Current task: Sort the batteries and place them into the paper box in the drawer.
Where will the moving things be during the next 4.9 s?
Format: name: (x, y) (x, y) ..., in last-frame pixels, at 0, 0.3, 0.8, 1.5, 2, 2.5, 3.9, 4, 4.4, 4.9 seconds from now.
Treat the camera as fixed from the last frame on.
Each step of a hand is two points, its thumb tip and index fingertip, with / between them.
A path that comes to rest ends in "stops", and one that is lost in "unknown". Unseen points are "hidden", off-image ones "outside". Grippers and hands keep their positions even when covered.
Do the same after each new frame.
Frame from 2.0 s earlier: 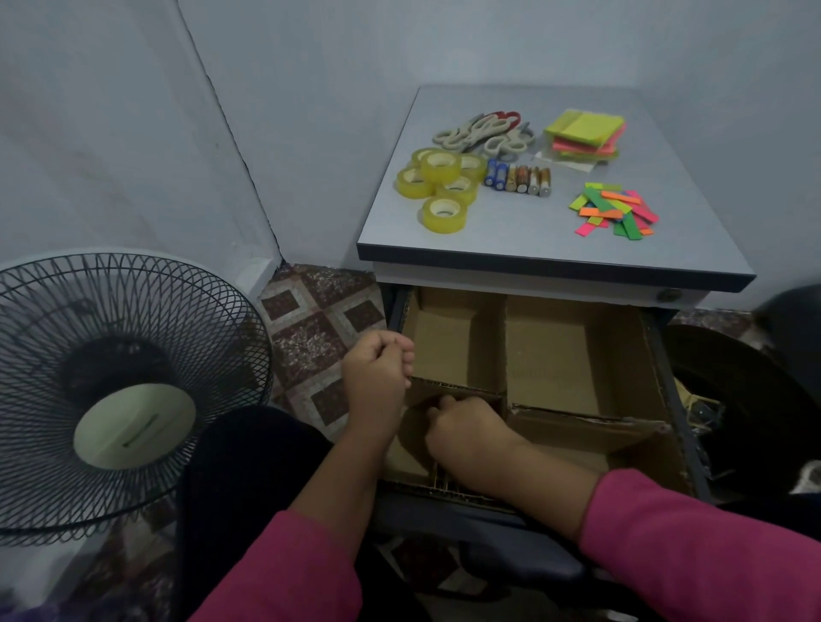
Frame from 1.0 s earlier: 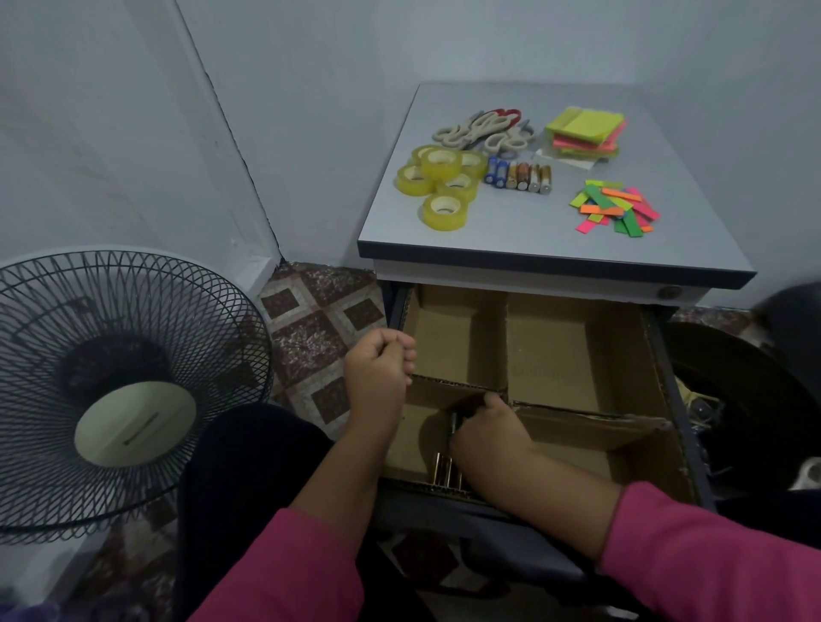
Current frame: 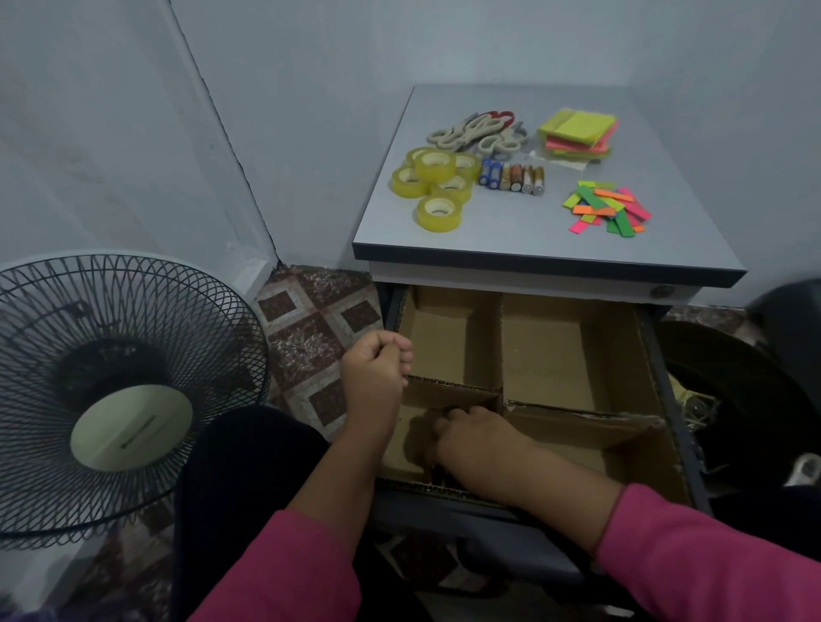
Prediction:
gold and silver battery: (527, 180) (527, 180) (527, 180) (529, 189) (516, 235) (501, 289) (422, 470) stops
gold and white battery: (539, 180) (539, 180) (539, 180) (542, 195) (544, 234) (545, 283) (432, 433) (419, 443) (408, 460) (407, 464)
left hand: (390, 351)/(409, 351) (392, 351)/(411, 351) (472, 247)/(488, 238) (523, 194)/(529, 171) (521, 204)/(521, 206) (488, 277)/(499, 278) (415, 339)/(425, 331) stops
right hand: (447, 443)/(432, 438) (451, 449)/(441, 444) (545, 234)/(541, 214) (541, 195)/(548, 190) (549, 219)/(556, 234) (570, 281)/(559, 266) (422, 404)/(425, 414) (410, 410)/(421, 418) (400, 448)/(403, 441) (406, 452)/(403, 450)

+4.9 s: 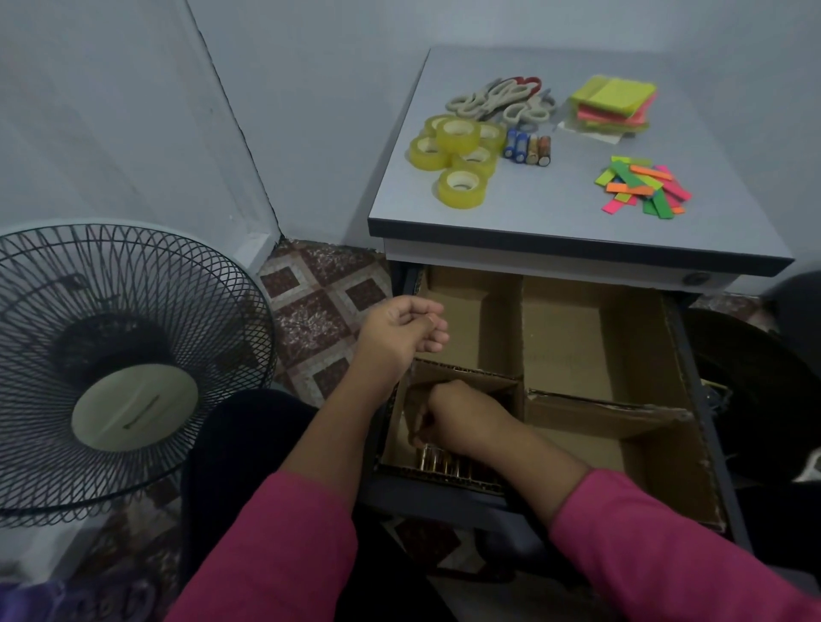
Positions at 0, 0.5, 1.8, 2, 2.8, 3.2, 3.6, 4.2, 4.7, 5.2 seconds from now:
pale gold battery: (532, 150) (532, 150) hidden hidden (498, 322) (469, 362) (441, 398) (404, 449) stops
orange battery: (544, 150) (544, 150) (545, 162) (545, 187) (543, 301) (516, 341) (512, 346) hidden hidden hidden
left hand: (430, 319)/(439, 312) (429, 319)/(439, 312) (533, 163)/(538, 149) (527, 162)/(531, 169) (487, 329)/(498, 329) (443, 423)/(444, 420) (434, 416)/(435, 416) (436, 322)/(442, 320) stops
right hand: (418, 438)/(415, 435) (427, 409)/(424, 417) (543, 171)/(544, 155) (546, 193)/(541, 181) (561, 307)/(566, 273) (535, 349)/(543, 311) (528, 354)/(539, 315) (479, 434)/(450, 428) (472, 439)/(455, 422) (481, 448)/(469, 433)

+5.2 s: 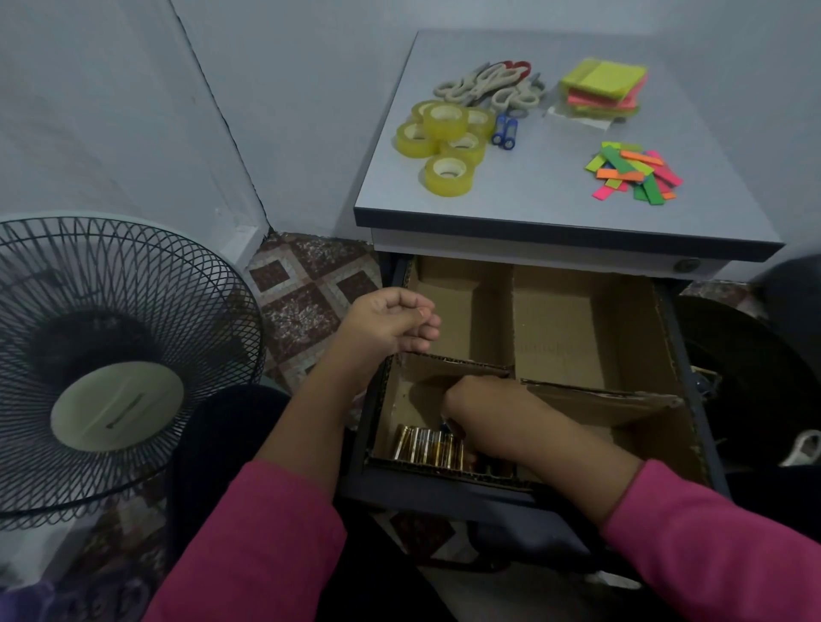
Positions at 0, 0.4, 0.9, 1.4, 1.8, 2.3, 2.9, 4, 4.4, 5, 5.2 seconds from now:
blue battery: (511, 133) (511, 133) (511, 133) (511, 133) (511, 133) (511, 133) (511, 133) hidden hidden (535, 146) (545, 138)
left hand: (427, 313)/(433, 311) (426, 313)/(434, 311) (427, 312)/(433, 311) (425, 311)/(433, 310) (427, 311)/(433, 308) (425, 312)/(431, 310) (426, 315)/(432, 312) (507, 119)/(509, 103) (508, 131)/(510, 143) (530, 127)/(509, 139) (512, 131)/(512, 133)
right hand: (473, 439)/(460, 425) (464, 418)/(455, 418) (438, 414)/(422, 420) (421, 419)/(395, 424) (445, 396)/(437, 398) (456, 397)/(446, 399) (477, 388)/(459, 387) (508, 166)/(511, 143) (521, 142)/(524, 141) (542, 142)/(548, 130) (547, 148)/(552, 137)

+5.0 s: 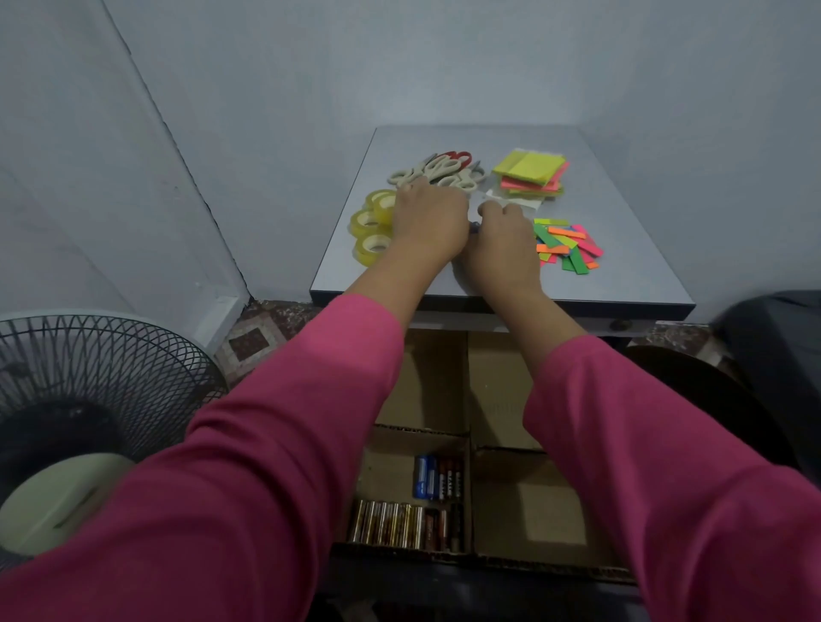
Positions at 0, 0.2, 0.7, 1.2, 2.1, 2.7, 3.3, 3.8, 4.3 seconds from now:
blue battery: (475, 227) (482, 220) (463, 244) (467, 366) hidden hidden (410, 476) stops
left hand: (467, 213)/(451, 222) (452, 216)/(453, 217) (436, 311)/(441, 289) (403, 462)/(401, 464) (354, 392)/(368, 392) (355, 393)/(367, 390) (381, 411)/(397, 417) (384, 495)/(392, 489) (396, 491)/(417, 488)
right hand: (478, 225)/(483, 214) (483, 230)/(487, 219) (461, 249)/(461, 215) (465, 377)/(462, 345) (387, 474)/(371, 473) (407, 479)/(386, 488) (432, 469)/(424, 468) (440, 518)/(429, 486) (456, 409)/(438, 411)

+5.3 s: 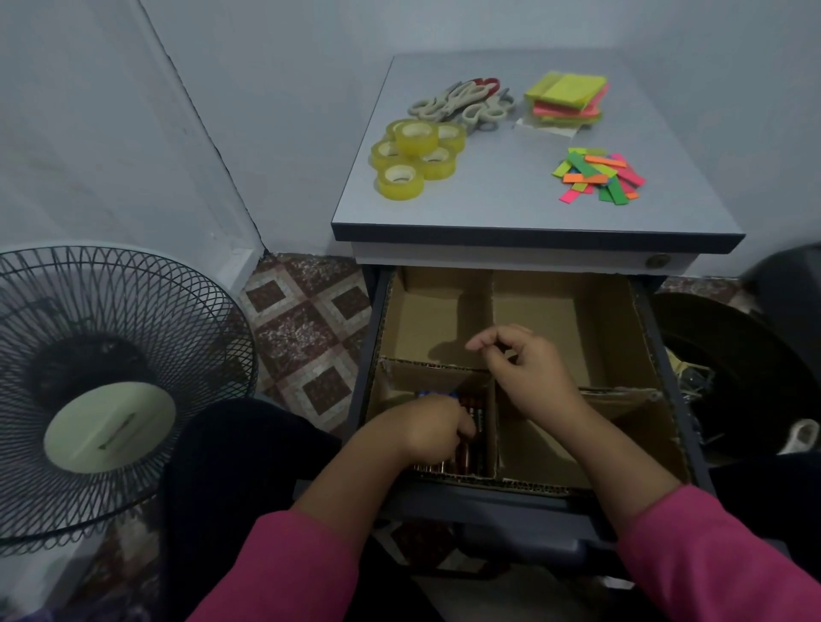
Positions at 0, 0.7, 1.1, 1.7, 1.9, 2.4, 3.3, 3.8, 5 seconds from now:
left hand: (447, 433)/(468, 439) (427, 427)/(441, 432) (407, 411)/(411, 416) (416, 408)/(415, 405) (448, 417)/(425, 411) (464, 422)/(444, 417) (464, 422)/(439, 425) (457, 431)/(439, 436) (402, 129)/(415, 116)
right hand: (482, 345)/(465, 347) (481, 346)/(466, 348) (482, 346)/(466, 347) (480, 347)/(464, 347) (479, 346)/(464, 349) (482, 347)/(465, 348) (480, 371)/(462, 379) (479, 367)/(462, 377) (414, 196)/(407, 177)

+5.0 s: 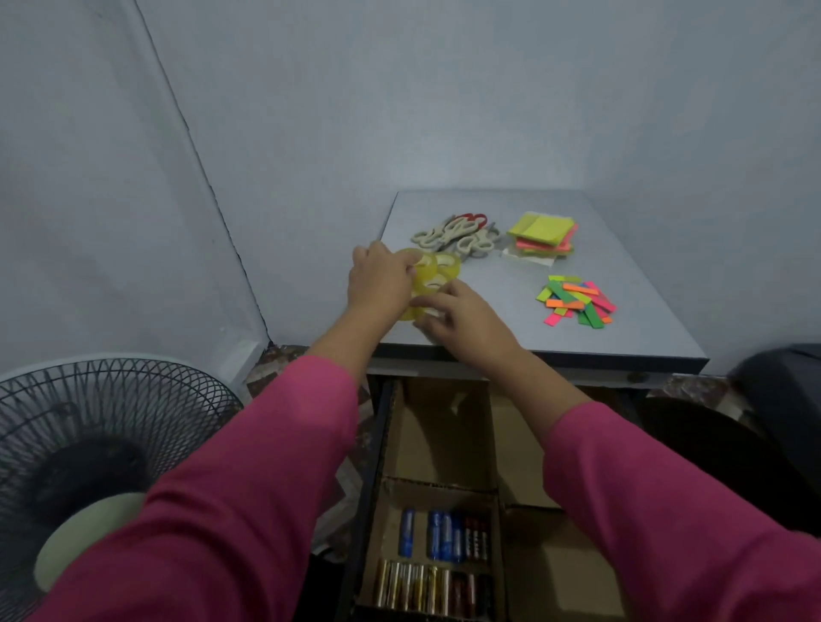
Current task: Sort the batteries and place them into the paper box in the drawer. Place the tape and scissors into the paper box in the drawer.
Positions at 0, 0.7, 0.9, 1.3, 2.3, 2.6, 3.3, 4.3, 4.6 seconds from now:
yellow tape roll: (418, 267) (422, 266) (424, 267) (427, 369) (434, 415) (431, 417) hidden (424, 420) (424, 420)
yellow tape roll: (435, 285) (440, 290) (449, 294) (481, 365) hidden hidden hidden (460, 418) hidden
yellow tape roll: (397, 280) (397, 280) (397, 280) (397, 280) (397, 280) (397, 280) (397, 280) (395, 303) (414, 353)
yellow tape roll: (410, 309) (410, 309) (410, 309) (410, 309) (410, 309) (410, 309) (410, 309) (434, 332) (461, 397)
left hand: (406, 262)/(417, 251) (416, 260)/(417, 254) (418, 267)/(420, 261) (413, 388)/(415, 370) (412, 422)/(412, 423) (411, 427)/(409, 431) (428, 411)/(421, 423) (401, 307)/(387, 303) (418, 377)/(404, 369)
right hand: (416, 318)/(410, 301) (450, 292)/(444, 285) (461, 292)/(454, 284) (488, 393)/(483, 371) (480, 420)/(476, 413) (476, 425)/(474, 415) (466, 420)/(468, 404) (435, 348)/(441, 332) (465, 428)/(470, 408)

